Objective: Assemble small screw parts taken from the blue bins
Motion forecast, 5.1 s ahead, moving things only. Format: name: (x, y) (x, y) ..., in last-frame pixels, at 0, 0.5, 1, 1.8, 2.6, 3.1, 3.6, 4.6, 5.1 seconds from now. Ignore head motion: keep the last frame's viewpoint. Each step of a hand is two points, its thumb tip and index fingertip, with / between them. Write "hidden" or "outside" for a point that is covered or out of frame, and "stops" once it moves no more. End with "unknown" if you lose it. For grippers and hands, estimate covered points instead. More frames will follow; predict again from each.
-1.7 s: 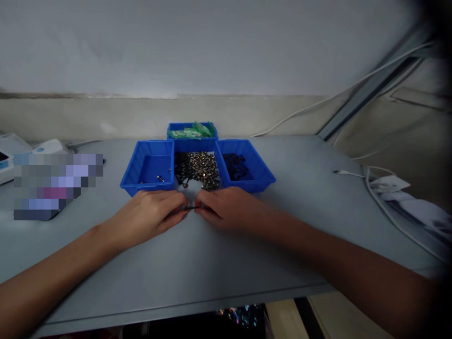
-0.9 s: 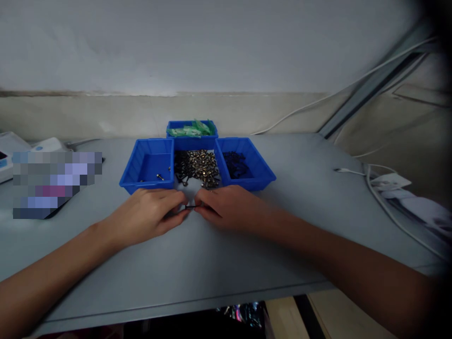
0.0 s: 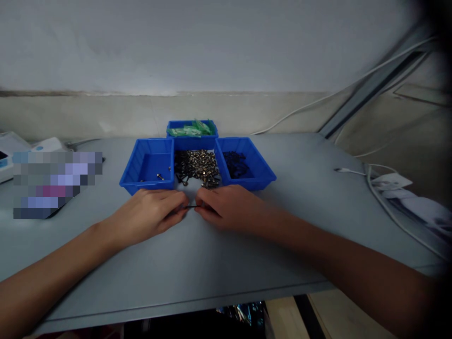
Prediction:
small thin black screw part: (191, 207) (191, 205) (191, 203) (190, 204) (192, 207) (193, 204) (192, 200) (188, 197) (188, 206)
left hand: (184, 211)/(177, 215) (185, 210)/(181, 211) (185, 209)/(178, 211) (186, 209)/(189, 207) (185, 213)/(184, 213) (184, 210)/(185, 209) (185, 206)/(181, 209) (179, 205)/(175, 210) (181, 211)/(177, 217)
right hand: (202, 209)/(204, 209) (200, 206)/(203, 208) (199, 206)/(203, 207) (198, 206)/(202, 208) (210, 237)/(209, 229) (199, 208)/(202, 208) (201, 201)/(204, 202) (210, 202)/(193, 202) (213, 207)/(191, 210)

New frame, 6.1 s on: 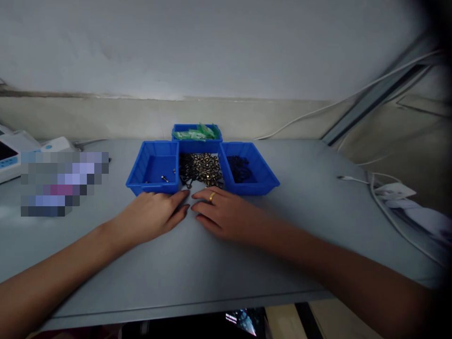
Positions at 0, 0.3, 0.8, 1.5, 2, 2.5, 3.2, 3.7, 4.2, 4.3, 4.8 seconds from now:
left hand: (186, 208)/(188, 194) (187, 207)/(189, 192) (187, 208)/(189, 195) (186, 208)/(190, 196) (190, 217)/(187, 215) (193, 217)/(189, 223) (191, 216)/(186, 219) (190, 218)/(185, 222) stops
right hand: (199, 217)/(196, 212) (198, 218)/(194, 206) (205, 213)/(197, 208) (206, 214)/(199, 211) (200, 211)/(195, 209) (197, 213)/(196, 210) (200, 214)/(199, 212) (199, 217)/(197, 211) (198, 215)/(198, 212) (199, 210)/(205, 219) (201, 212)/(203, 219)

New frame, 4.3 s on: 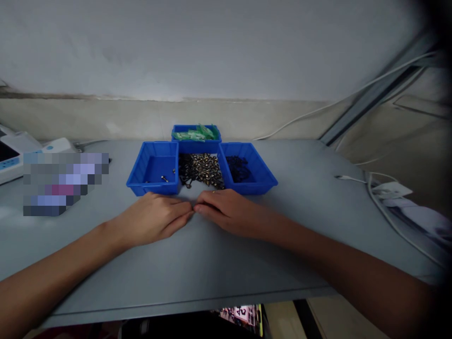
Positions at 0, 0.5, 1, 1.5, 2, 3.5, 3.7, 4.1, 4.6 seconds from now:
left hand: (189, 216)/(185, 221) (189, 217)/(184, 222) (189, 216)/(185, 220) (189, 220)/(185, 224) (189, 214)/(182, 220) (190, 215)/(191, 212) (191, 218)/(191, 215) (187, 214)/(187, 209) (189, 214)/(181, 218)
right hand: (198, 209)/(204, 218) (200, 211)/(202, 217) (201, 209)/(202, 217) (204, 217)/(200, 216) (200, 207)/(202, 214) (201, 209)/(202, 224) (203, 212)/(204, 225) (199, 220)/(202, 218) (198, 215)/(204, 220)

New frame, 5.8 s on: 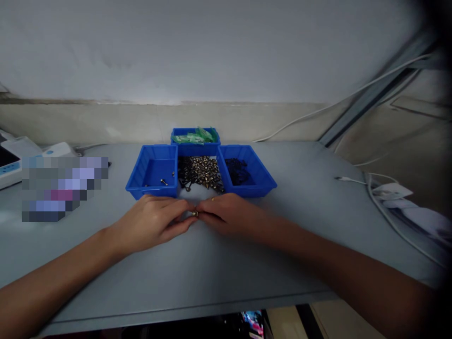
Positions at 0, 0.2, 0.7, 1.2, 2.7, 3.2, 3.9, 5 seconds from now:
small shiny metal screw part: (195, 214) (192, 211) (193, 215) (196, 214) (192, 213) (196, 215) (193, 214) (159, 170)
left hand: (191, 221)/(190, 214) (188, 217)/(186, 214) (191, 220)/(183, 222) (191, 221)/(194, 212) (189, 219)/(185, 218) (194, 223)/(194, 216) (190, 221)/(183, 224) (160, 173)/(159, 159)
right hand: (201, 215)/(199, 221) (201, 215)/(202, 219) (201, 218)/(206, 223) (201, 216)/(200, 220) (202, 218)/(204, 220) (202, 218)/(201, 222) (201, 219)/(205, 219) (202, 214)/(198, 209)

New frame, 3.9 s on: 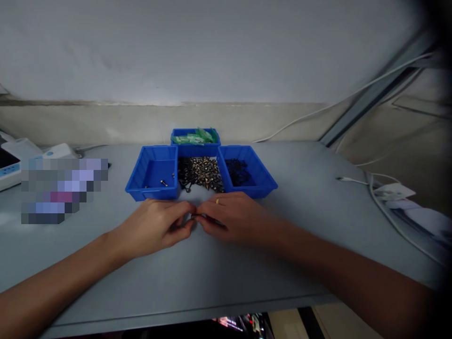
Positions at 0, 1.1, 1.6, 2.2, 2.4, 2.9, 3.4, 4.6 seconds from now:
small shiny metal screw part: (194, 216) (158, 170) hidden hidden hidden hidden hidden hidden
small dark metal screw part: hidden hidden hidden hidden hidden hidden (188, 202) (191, 217)
left hand: (190, 222)/(183, 225) (160, 174)/(158, 160) (188, 218)/(181, 217) (169, 212)/(174, 209) (175, 214)/(169, 218) (177, 212)/(174, 209) (179, 213)/(171, 215) (188, 221)/(182, 222)
right hand: (201, 221)/(205, 220) (202, 216)/(198, 210) (192, 215)/(184, 200) (191, 214)/(180, 200) (189, 219)/(178, 200) (188, 217)/(180, 201) (201, 210)/(190, 208) (195, 219)/(196, 221)

